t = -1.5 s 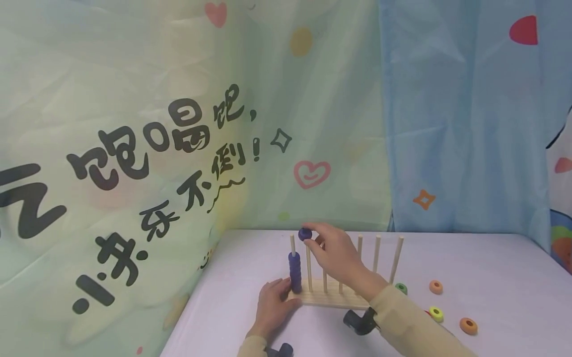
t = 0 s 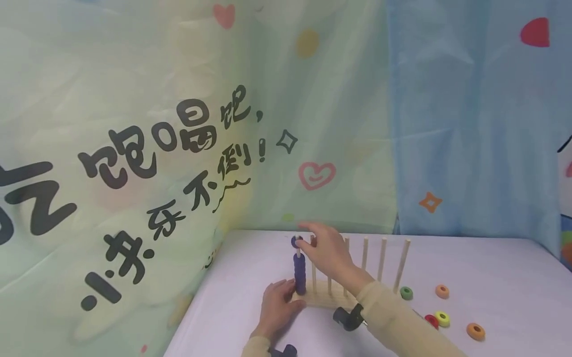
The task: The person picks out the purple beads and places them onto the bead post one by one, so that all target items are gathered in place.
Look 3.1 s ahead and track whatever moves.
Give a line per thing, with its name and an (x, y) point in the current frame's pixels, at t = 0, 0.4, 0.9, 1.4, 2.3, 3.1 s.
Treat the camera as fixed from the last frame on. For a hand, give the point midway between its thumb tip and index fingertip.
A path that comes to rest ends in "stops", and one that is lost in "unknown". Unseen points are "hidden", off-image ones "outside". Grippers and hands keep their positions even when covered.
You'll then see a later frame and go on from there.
right hand: (304, 231) (306, 239) (327, 275) (348, 291) (371, 308) (371, 309)

